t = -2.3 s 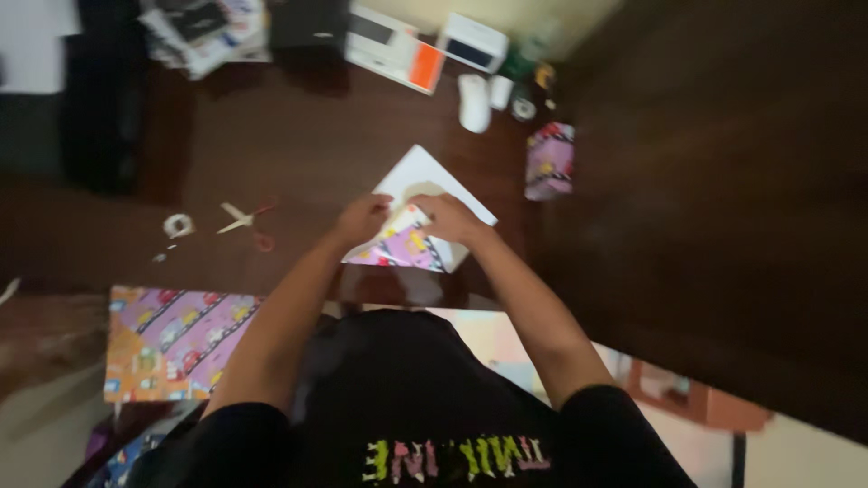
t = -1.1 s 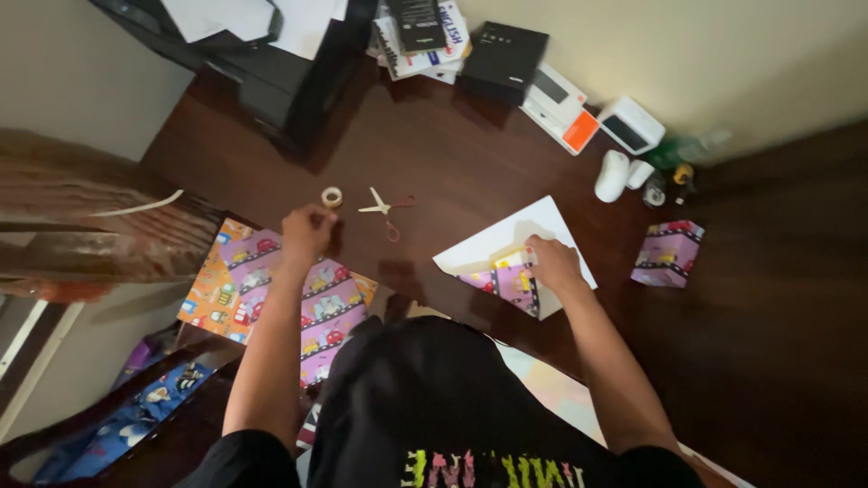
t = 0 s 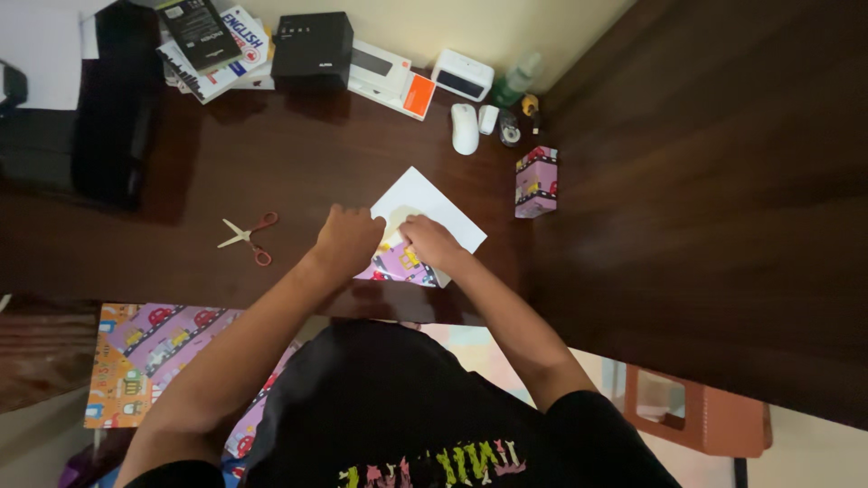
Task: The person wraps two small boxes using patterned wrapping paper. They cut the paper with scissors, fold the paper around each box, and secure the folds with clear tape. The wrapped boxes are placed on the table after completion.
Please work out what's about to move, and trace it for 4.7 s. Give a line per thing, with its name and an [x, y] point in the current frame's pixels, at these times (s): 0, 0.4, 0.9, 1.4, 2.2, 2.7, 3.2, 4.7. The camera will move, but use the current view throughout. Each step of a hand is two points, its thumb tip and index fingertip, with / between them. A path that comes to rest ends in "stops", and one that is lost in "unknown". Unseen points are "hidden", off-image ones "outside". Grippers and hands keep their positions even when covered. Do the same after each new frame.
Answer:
pink car-patterned wrapping paper with white back: [414, 230] [407, 226] [409, 222] [410, 229] [407, 228] [408, 230] [400, 222] [392, 224]
left hand: [364, 247]/[370, 235] [385, 268]/[389, 257] [401, 265]/[403, 259] [388, 238]/[384, 234] [394, 231]/[392, 228] [394, 230]/[380, 204] [392, 269]/[398, 237] [400, 273]/[407, 237]
right hand: [412, 248]/[407, 236] [415, 258]/[408, 238] [403, 271]/[406, 253] [406, 264]/[406, 241] [402, 262]/[409, 246] [403, 262]/[408, 242] [404, 258]/[418, 257] [419, 250]/[424, 247]

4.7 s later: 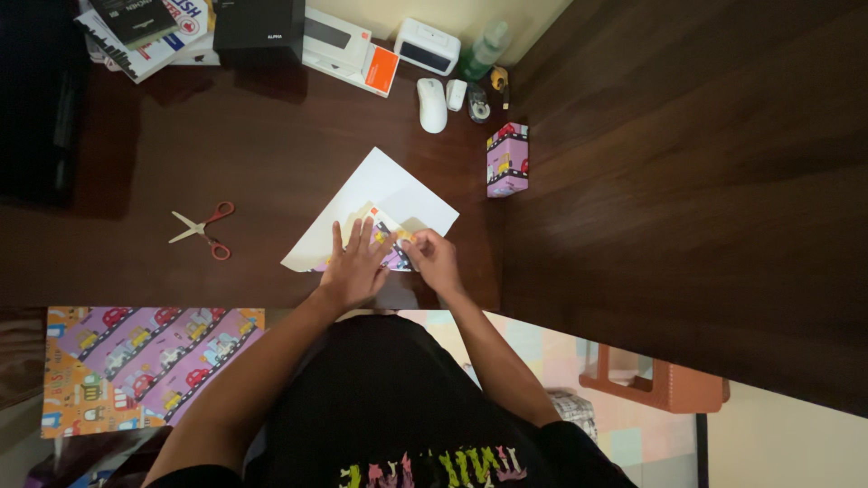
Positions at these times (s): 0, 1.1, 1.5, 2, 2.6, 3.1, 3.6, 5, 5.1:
small white and yellow box: [372, 230] [372, 225] [373, 227] [370, 224] [373, 230] [375, 232] hidden [384, 242] [383, 240]
roll of clear tape: [406, 240] [406, 231] [408, 233] [408, 228] [409, 233] [410, 234] hidden [390, 215] [389, 211]
red-handled scissors: [201, 228] [201, 228] [201, 228] [201, 228] [201, 228] [201, 228] [201, 228] [436, 251] [426, 267]
left hand: [387, 268]/[393, 231] [398, 262]/[391, 226] [399, 257]/[379, 220] [403, 269]/[389, 222] [402, 278]/[394, 232] [409, 282]/[397, 232] [395, 233]/[396, 224] [394, 217]/[386, 217] [394, 214]/[382, 214]
right hand: [405, 244]/[410, 240] [404, 234]/[410, 228] [406, 236]/[414, 233] [407, 237]/[414, 232] [410, 237]/[408, 230] [412, 239]/[410, 228] [398, 227]/[389, 210] [436, 276]/[454, 274] [422, 289]/[445, 287]

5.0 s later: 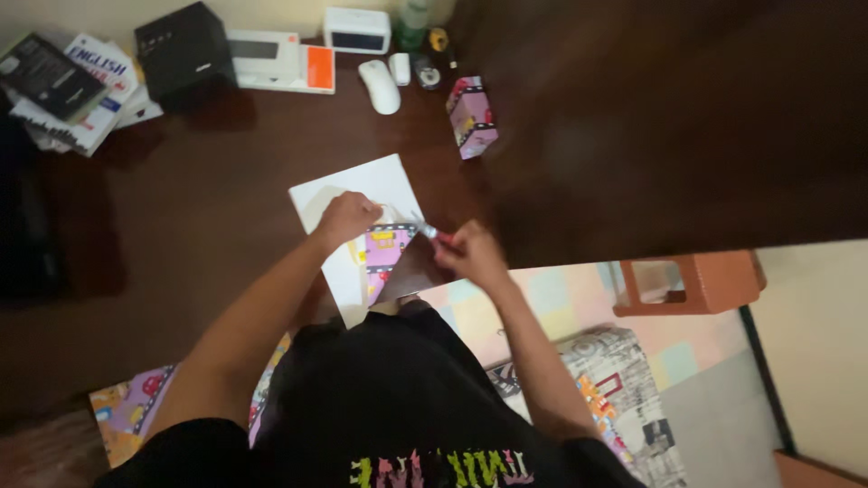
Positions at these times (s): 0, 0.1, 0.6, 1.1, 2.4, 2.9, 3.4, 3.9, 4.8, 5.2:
pink car-patterned wrapping paper with white back: [359, 230] [355, 229] [352, 223] [352, 220] [356, 221] [358, 220] [378, 228] [375, 230] [375, 234] [382, 224]
roll of clear tape: [376, 210] [376, 207] [378, 206] [373, 205] [372, 198] [376, 192] [306, 198] [233, 275] [224, 284] [224, 284]
red-handled scissors: [430, 232] [425, 250] [410, 228] [381, 269] [408, 226] [400, 217] [418, 227] [420, 221] [466, 197] [466, 197]
left hand: [380, 211]/[373, 213] [379, 208]/[368, 212] [373, 207]/[368, 209] [368, 211]/[361, 216] [370, 204]/[365, 213] [373, 198]/[367, 207] [304, 206]/[298, 214] [246, 280]/[233, 278] [332, 270]/[318, 268] [374, 254]/[366, 233]
right hand: [438, 256]/[454, 249] [428, 272]/[449, 263] [420, 250]/[438, 238] [404, 277]/[397, 254] [415, 242]/[429, 228] [411, 230]/[425, 224] [427, 249]/[434, 226] [432, 238]/[437, 205] [410, 238]/[407, 210] [389, 242]/[419, 248]

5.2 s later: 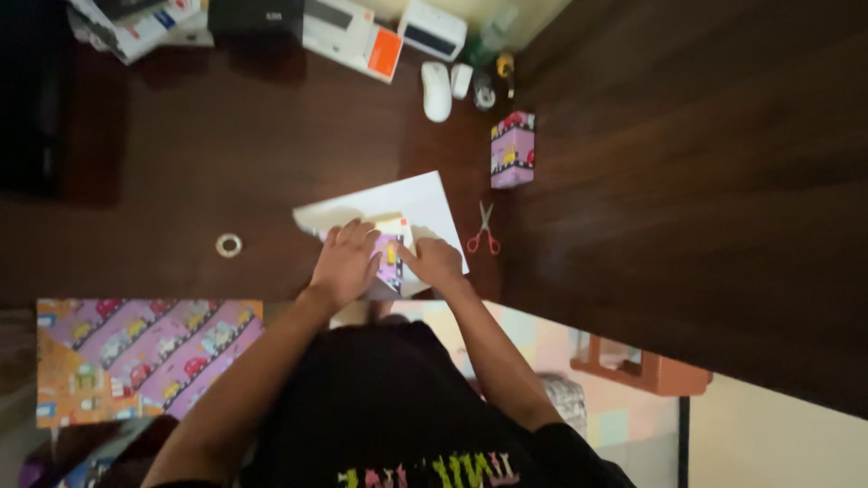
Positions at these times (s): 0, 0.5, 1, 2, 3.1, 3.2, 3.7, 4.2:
pink car-patterned wrapping paper with white back: [395, 230] [391, 238] [391, 241] [380, 233] [374, 229] [372, 229] [356, 230] [355, 231]
small white and yellow box: [389, 239] [386, 241] [385, 244] [377, 228] [371, 226] [371, 225] [348, 218] [348, 223]
left hand: [378, 258]/[376, 235] [389, 274]/[386, 233] [386, 275]/[385, 235] [386, 272]/[384, 244] [380, 268]/[399, 244] [374, 263]/[397, 245] [373, 272]/[374, 232] [386, 298]/[377, 237]
right hand: [395, 249]/[421, 263] [396, 257]/[411, 251] [432, 218]/[443, 207] [397, 250]/[396, 245] [389, 290]/[386, 264] [399, 278]/[398, 263] [421, 254]/[429, 255] [401, 239]/[406, 235]

